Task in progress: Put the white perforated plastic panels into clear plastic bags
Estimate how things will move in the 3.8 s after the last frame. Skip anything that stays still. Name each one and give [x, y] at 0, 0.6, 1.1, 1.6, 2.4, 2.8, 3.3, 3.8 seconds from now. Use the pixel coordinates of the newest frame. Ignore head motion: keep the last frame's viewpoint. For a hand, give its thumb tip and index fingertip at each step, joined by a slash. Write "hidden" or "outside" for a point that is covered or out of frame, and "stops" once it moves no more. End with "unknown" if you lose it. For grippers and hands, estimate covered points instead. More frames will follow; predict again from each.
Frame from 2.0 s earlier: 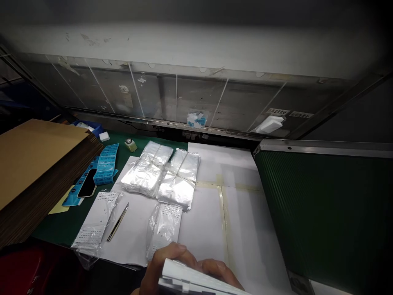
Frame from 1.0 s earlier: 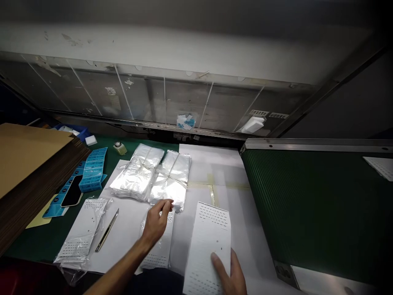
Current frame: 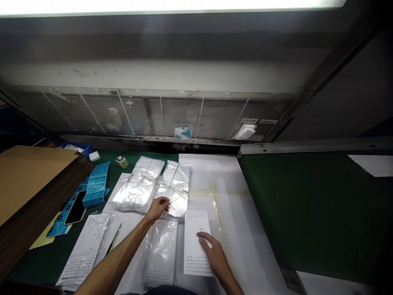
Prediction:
pair of white perforated plastic panels: [198, 243] [183, 224] [212, 228] [204, 244] [189, 272] [191, 279] [227, 283] [213, 235]
clear plastic bag: [173, 191] [177, 223] [175, 227] [205, 214] [200, 224] [194, 258] [224, 279] [211, 234]
left hand: [170, 201]/[170, 201] [177, 222]/[177, 222] [177, 220]/[177, 216] [186, 210]/[190, 206] [176, 240]/[179, 228] [173, 249]/[175, 234] [198, 246]/[211, 258] [156, 244]/[175, 248]
right hand: [202, 236]/[197, 234] [185, 226]/[180, 231] [217, 224]/[211, 220] unknown

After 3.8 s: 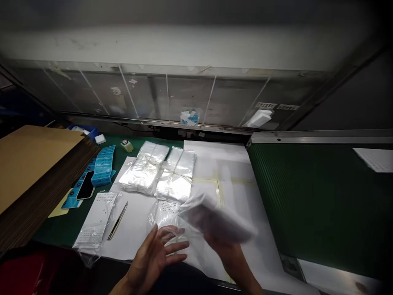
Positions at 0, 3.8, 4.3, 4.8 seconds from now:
pair of white perforated plastic panels: [216, 220] [159, 233] stops
clear plastic bag: [214, 219] [159, 233] stops
pair of white perforated plastic panels: hidden [172, 220] [164, 235] [178, 224]
left hand: [159, 224]/[178, 229] [160, 204]/[170, 201] unknown

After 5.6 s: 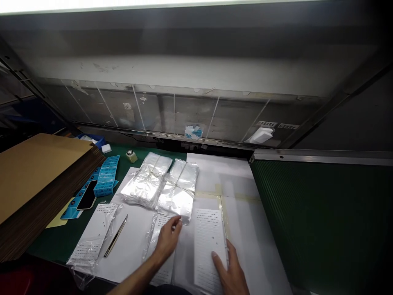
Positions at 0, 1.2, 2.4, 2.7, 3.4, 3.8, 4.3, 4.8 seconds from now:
pair of white perforated plastic panels: [209, 248] [220, 250] [201, 233] [228, 237] [195, 268] [195, 275] [200, 282] [227, 291]
clear plastic bag: [179, 189] [182, 190] [192, 248] [189, 233] [210, 220] [210, 226] [207, 254] outside
left hand: [182, 226]/[182, 219] [178, 201]/[178, 198] [183, 233]/[184, 231] [182, 221]/[185, 219] [182, 231]/[184, 221] [183, 240]/[185, 230] [182, 254]/[184, 242] [204, 272]/outside
right hand: [213, 250]/[218, 239] [225, 246]/[220, 237] [200, 229]/[195, 226] [234, 237]/[226, 228] [220, 266]/[221, 250] [218, 261]/[215, 253] [222, 285]/outside [244, 277]/[225, 290]

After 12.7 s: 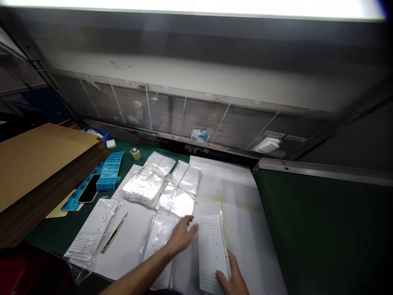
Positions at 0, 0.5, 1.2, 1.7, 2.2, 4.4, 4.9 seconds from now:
pair of white perforated plastic panels: [212, 252] [211, 243] [209, 235] [187, 217] [190, 226] [197, 286] outside
clear plastic bag: [181, 188] [181, 188] [184, 191] [184, 213] [185, 229] [200, 261] [223, 294]
left hand: [195, 221]/[193, 216] [188, 214]/[184, 211] [185, 193]/[183, 189] [190, 218]/[186, 211] [185, 220]/[185, 219] [184, 258]/[184, 242] [200, 268]/[209, 264]
right hand: [221, 265]/[223, 248] [217, 261]/[220, 249] [214, 235]/[209, 230] [190, 219]/[185, 218] [195, 228]/[188, 227] unknown

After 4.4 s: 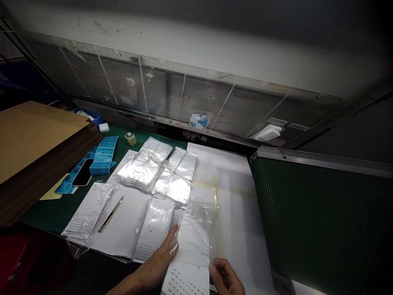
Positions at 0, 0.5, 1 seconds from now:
pair of white perforated plastic panels: [189, 264] [214, 274] [205, 238]
clear plastic bag: [193, 242] [214, 273] [203, 242]
left hand: [178, 240]/[178, 225] [193, 250]/[202, 245] [191, 282]/[199, 275]

